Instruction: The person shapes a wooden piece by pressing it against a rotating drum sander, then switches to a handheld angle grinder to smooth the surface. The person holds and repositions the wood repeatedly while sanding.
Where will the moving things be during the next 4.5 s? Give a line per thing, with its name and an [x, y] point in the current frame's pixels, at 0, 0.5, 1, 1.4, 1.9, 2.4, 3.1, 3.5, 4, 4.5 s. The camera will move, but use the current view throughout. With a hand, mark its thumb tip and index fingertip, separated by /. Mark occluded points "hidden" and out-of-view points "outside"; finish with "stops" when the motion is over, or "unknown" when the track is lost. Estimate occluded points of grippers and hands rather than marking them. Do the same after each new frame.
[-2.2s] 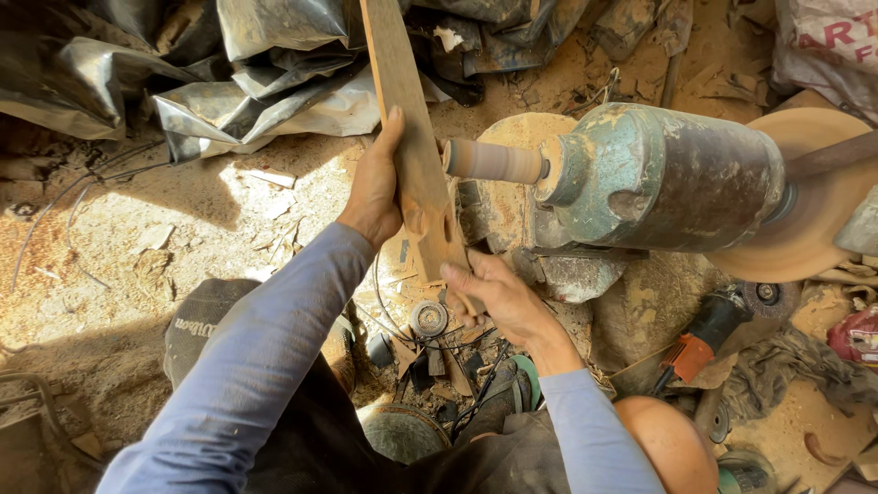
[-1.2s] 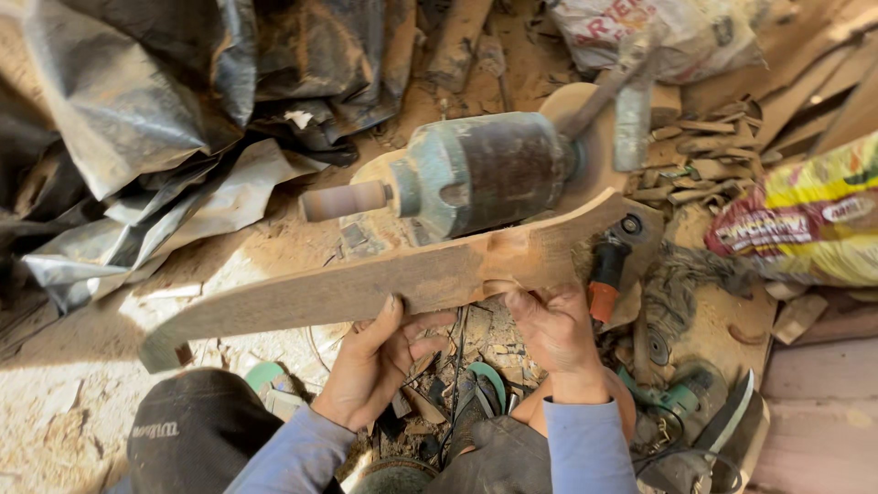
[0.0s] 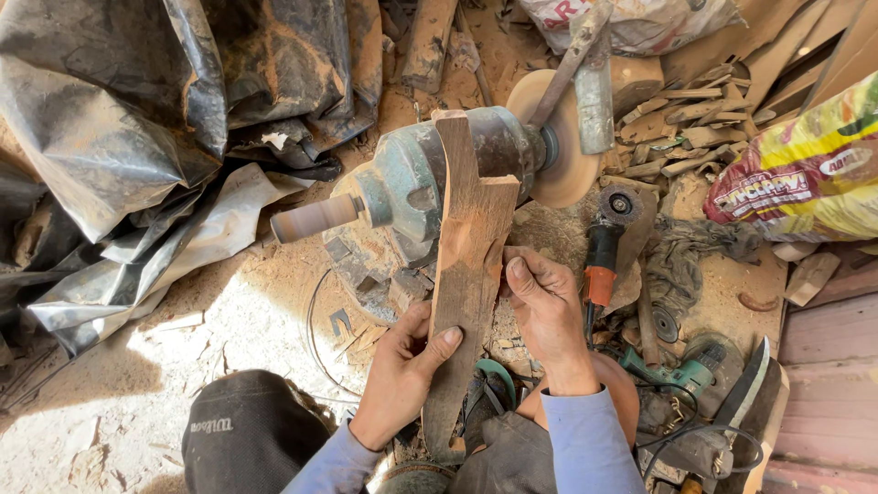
long carved wooden piece: [462, 285] [459, 285] [457, 287] [457, 290] [460, 290] [424, 273] [407, 266] [402, 268] [402, 269] [412, 272]
left hand: [456, 334]/[457, 309] [446, 314]/[460, 304] [445, 311]/[459, 297] [446, 311]/[461, 302] [448, 314]/[460, 306] [413, 299]/[424, 296] [396, 290]/[406, 292] [390, 291]/[403, 291] [389, 290]/[402, 296] [395, 287]/[411, 296]
right hand: [517, 269]/[493, 255] [489, 291]/[481, 259] [485, 296]/[476, 259] [486, 292]/[474, 261] [492, 287]/[479, 259] [486, 267]/[472, 259] [451, 259]/[459, 223] [440, 269]/[459, 232] [452, 275]/[459, 237] [449, 288]/[464, 242]

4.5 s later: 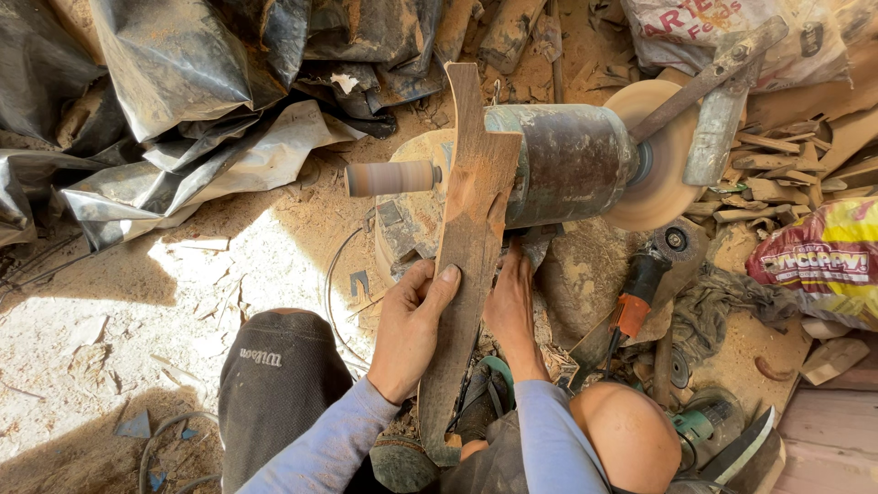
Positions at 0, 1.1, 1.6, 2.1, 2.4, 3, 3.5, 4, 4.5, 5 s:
long carved wooden piece: [469, 261] [461, 265] [461, 259] [462, 251] [464, 254] [460, 256] [461, 258] [474, 262] [469, 283] [462, 308]
orange and black angle grinder: [643, 281] [643, 281] [643, 281] [643, 281] [643, 281] [643, 281] [643, 281] [643, 281] [642, 320] [744, 445]
left hand: [450, 273]/[461, 285] [452, 278]/[459, 283] [457, 278]/[464, 267] [460, 265]/[465, 263] [461, 269]/[467, 264] [458, 271]/[461, 265] [460, 270]/[464, 266] [475, 292]/[471, 285] [468, 270]/[457, 304] [472, 264]/[452, 264]
right hand: [484, 282]/[512, 239] [490, 333]/[497, 304] [529, 299]/[533, 258] [500, 255]/[521, 223] [499, 250]/[515, 225] [501, 260]/[521, 228] [501, 248]/[527, 220] [624, 303]/[620, 305] [639, 309]/[634, 320] [788, 469]/[736, 402]

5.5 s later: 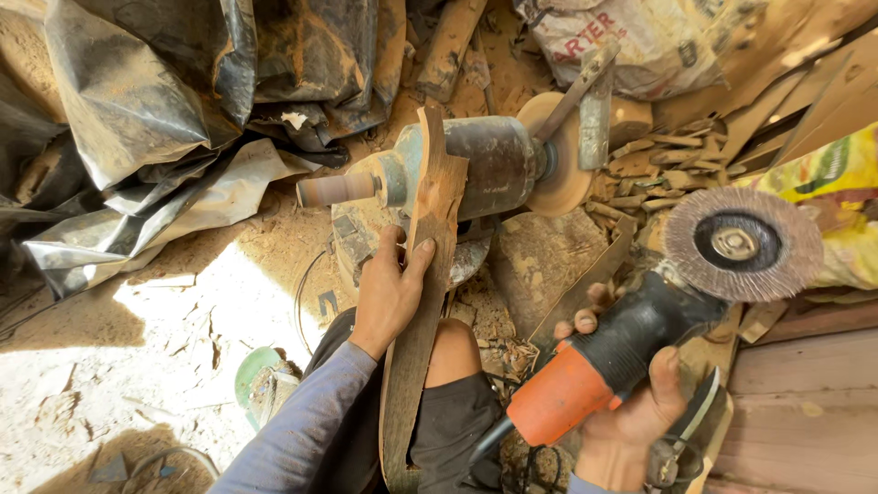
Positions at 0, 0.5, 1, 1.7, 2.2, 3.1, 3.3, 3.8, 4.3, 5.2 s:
long carved wooden piece: [421, 288] [428, 277] [434, 263] [433, 276] [437, 270] stops
orange and black angle grinder: [638, 336] [575, 329] [576, 314] [542, 293] [528, 284] stops
left hand: [425, 243]/[407, 239] [432, 245]/[401, 224] [513, 425]/[514, 356] [440, 225]/[439, 212] stops
right hand: [677, 356]/[633, 286] [601, 315]/[570, 285] [577, 306]/[559, 286] [507, 299]/[541, 270] [497, 295]/[540, 269] [494, 293]/[535, 272] stops

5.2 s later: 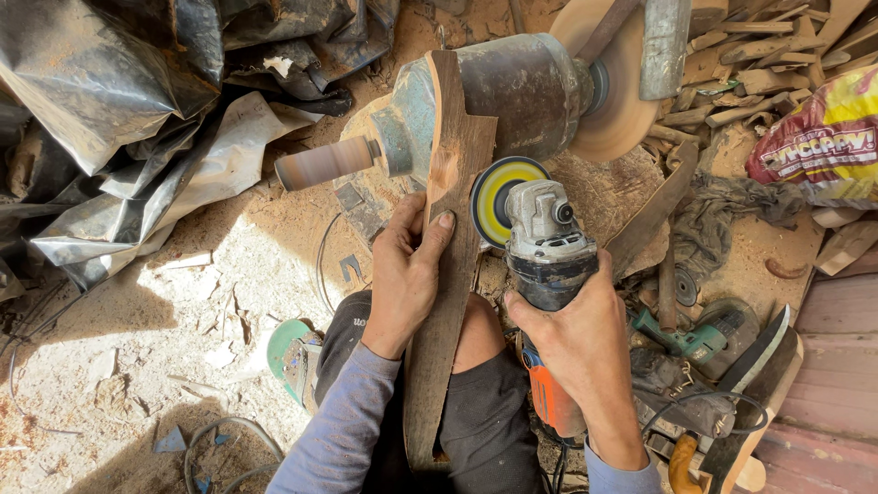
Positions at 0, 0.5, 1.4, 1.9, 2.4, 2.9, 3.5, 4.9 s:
left hand: [449, 218]/[443, 192] [451, 219]/[443, 193] [450, 217]/[446, 193] [450, 215]/[444, 191] [450, 217]/[445, 192] [449, 217]/[444, 194] [447, 216]/[443, 193] [446, 198]/[447, 175]

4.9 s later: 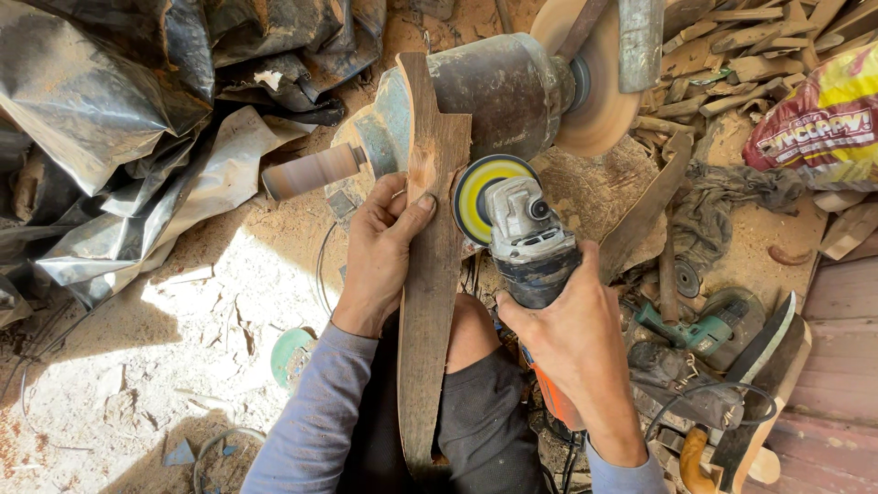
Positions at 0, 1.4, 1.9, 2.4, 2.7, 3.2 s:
orange and black angle grinder: [536, 276] [564, 275] [534, 273] [532, 272] [589, 273] [542, 278]
left hand: [429, 200]/[430, 177] [423, 201]/[423, 181] [425, 202]/[426, 177] [422, 203]/[423, 180] [400, 199]/[408, 179] [431, 207]/[429, 184]
right hand: [504, 293]/[565, 250] [525, 290]/[580, 256] [503, 293]/[561, 247] [502, 294]/[560, 247] [543, 288]/[606, 247] [510, 294]/[571, 247]

